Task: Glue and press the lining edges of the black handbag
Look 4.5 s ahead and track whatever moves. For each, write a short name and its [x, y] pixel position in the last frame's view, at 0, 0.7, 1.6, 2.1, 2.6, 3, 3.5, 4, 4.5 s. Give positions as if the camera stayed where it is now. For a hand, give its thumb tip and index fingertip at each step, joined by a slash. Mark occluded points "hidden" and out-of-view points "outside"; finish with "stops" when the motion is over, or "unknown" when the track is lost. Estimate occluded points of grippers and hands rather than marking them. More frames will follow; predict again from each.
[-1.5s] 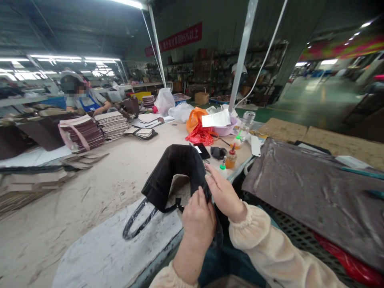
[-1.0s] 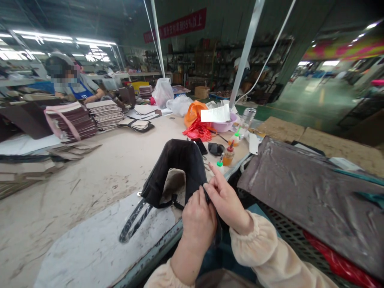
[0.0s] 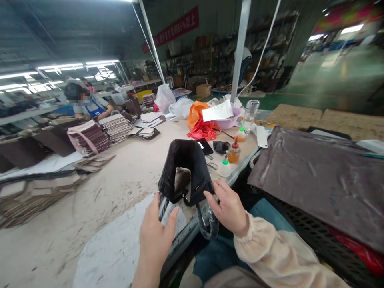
black handbag: [186, 174] [180, 202] [200, 216] [201, 218] [211, 220] [209, 211] [212, 207] [217, 212] [216, 212]
left hand: [173, 209]/[159, 195] [204, 254]/[198, 227] [205, 233]/[205, 201] [195, 223]/[194, 223] [207, 224]/[205, 227] [206, 217]/[205, 219] [212, 213]/[207, 217] [213, 219]/[211, 222] [213, 218]/[211, 220]
right hand: [209, 193]/[205, 179] [210, 221]/[198, 203] [220, 221]/[203, 209] [224, 216]/[208, 208] [232, 221]/[216, 214] [238, 206]/[225, 205] [230, 204]/[225, 208] [232, 208]/[227, 213] [239, 210]/[226, 211]

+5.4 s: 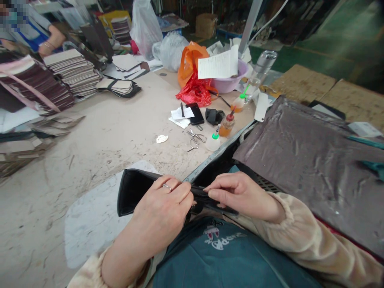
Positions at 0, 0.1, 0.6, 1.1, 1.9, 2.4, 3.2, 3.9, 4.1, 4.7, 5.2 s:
black handbag: [196, 196] [195, 196] [190, 194] [190, 194] [191, 196] [191, 196] [191, 197] [190, 196] stops
left hand: [189, 200]/[188, 202] [188, 201]/[187, 203] [187, 198]/[183, 201] [188, 199]/[183, 201] [189, 200]/[183, 202] [189, 199]/[183, 203] [187, 199]/[182, 203] [186, 197]/[180, 199] [185, 198]/[179, 200] [185, 199]/[177, 203] [186, 201]/[176, 203]
right hand: [206, 196]/[203, 196] [199, 196]/[201, 196] [208, 195]/[197, 193] [206, 195]/[199, 193] [203, 197]/[202, 198] [204, 197]/[201, 197] [203, 198]/[201, 197] [218, 201]/[215, 201] [219, 203]/[206, 197] [207, 211]/[193, 195] [217, 197]/[211, 194]

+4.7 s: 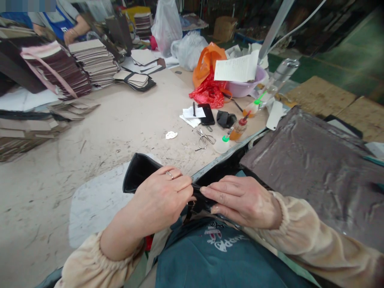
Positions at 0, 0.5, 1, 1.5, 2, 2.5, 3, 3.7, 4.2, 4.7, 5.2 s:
black handbag: [197, 194] [197, 195] [197, 193] [197, 194] [198, 194] [198, 199] [174, 185] [160, 168] [132, 168] [146, 168] [146, 168]
white glue bottle with green cap: [221, 145] [221, 145] [221, 145] [221, 145] [221, 145] [221, 145] [221, 145] [221, 145] [221, 145] [226, 144] [252, 191]
left hand: [195, 196]/[186, 198] [195, 198]/[185, 198] [195, 196]/[185, 197] [195, 196]/[185, 198] [194, 196]/[185, 197] [194, 196]/[187, 198] [173, 178]/[167, 181] [158, 185]/[160, 171] [169, 210]/[178, 197] unknown
right hand: [215, 210]/[204, 192] [227, 198]/[222, 194] [214, 189]/[212, 195] [215, 190]/[214, 197] [225, 185]/[219, 194] [210, 211]/[199, 191] [235, 183]/[231, 186] [231, 169]/[227, 164] [224, 148]/[240, 132] [220, 148]/[226, 139] [247, 196]/[232, 174]

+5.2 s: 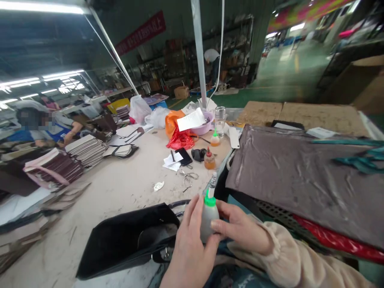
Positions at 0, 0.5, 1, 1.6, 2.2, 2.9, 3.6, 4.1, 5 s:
black handbag: [131, 240] [131, 240] [131, 240] [131, 240] [131, 240] [131, 240] [131, 240] [131, 240] [139, 264]
white glue bottle with green cap: [209, 219] [186, 212] [177, 196] [175, 191] [171, 187] [170, 186] [169, 176] [171, 183] [173, 192]
left hand: [213, 231]/[202, 197] [186, 217]/[185, 188] [175, 202]/[179, 178] [173, 195]/[180, 176] [167, 191]/[179, 173] [167, 189]/[180, 173] [174, 182]/[173, 168] [178, 183]/[175, 179] [153, 223]/[153, 204]
right hand: [210, 224]/[201, 208] [216, 190]/[205, 176] [211, 177]/[199, 165] [212, 176]/[201, 167] [211, 177]/[201, 168] [212, 178]/[202, 170] [211, 169]/[202, 163] [215, 182]/[207, 177] [201, 206]/[190, 195]

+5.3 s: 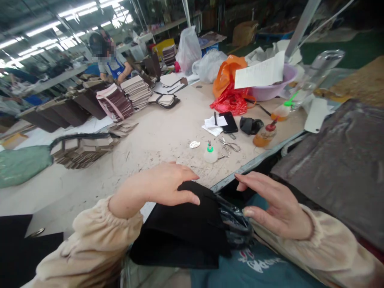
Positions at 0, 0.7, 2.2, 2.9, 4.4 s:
black handbag: [180, 224] [190, 204] stops
left hand: [198, 211]/[203, 191] [196, 179]/[193, 178] [196, 178]/[189, 179] stops
right hand: [248, 208]/[240, 177] [253, 187]/[243, 165] [227, 193]/[217, 180] [231, 190]/[222, 184] [227, 189]/[211, 180]

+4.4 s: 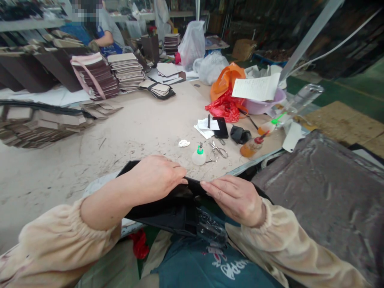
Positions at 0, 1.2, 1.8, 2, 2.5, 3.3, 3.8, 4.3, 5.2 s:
black handbag: [171, 206] [171, 207] [170, 206] [170, 206] [170, 204] [169, 202] [169, 201] [166, 202] [170, 198]
left hand: [186, 181]/[176, 181] [185, 184]/[176, 183] [186, 184]/[176, 181] [187, 183]/[176, 180] [186, 182]/[175, 180] [184, 179]/[174, 179] [183, 179]/[173, 179] [179, 178]/[174, 177] [184, 180]/[174, 177]
right hand: [216, 196]/[203, 185] [217, 199]/[206, 190] [212, 200]/[203, 187] [210, 199]/[201, 186] [209, 202]/[201, 186] [202, 202]/[193, 183] [202, 201]/[192, 183] [187, 198]/[176, 178] [204, 198]/[195, 184]

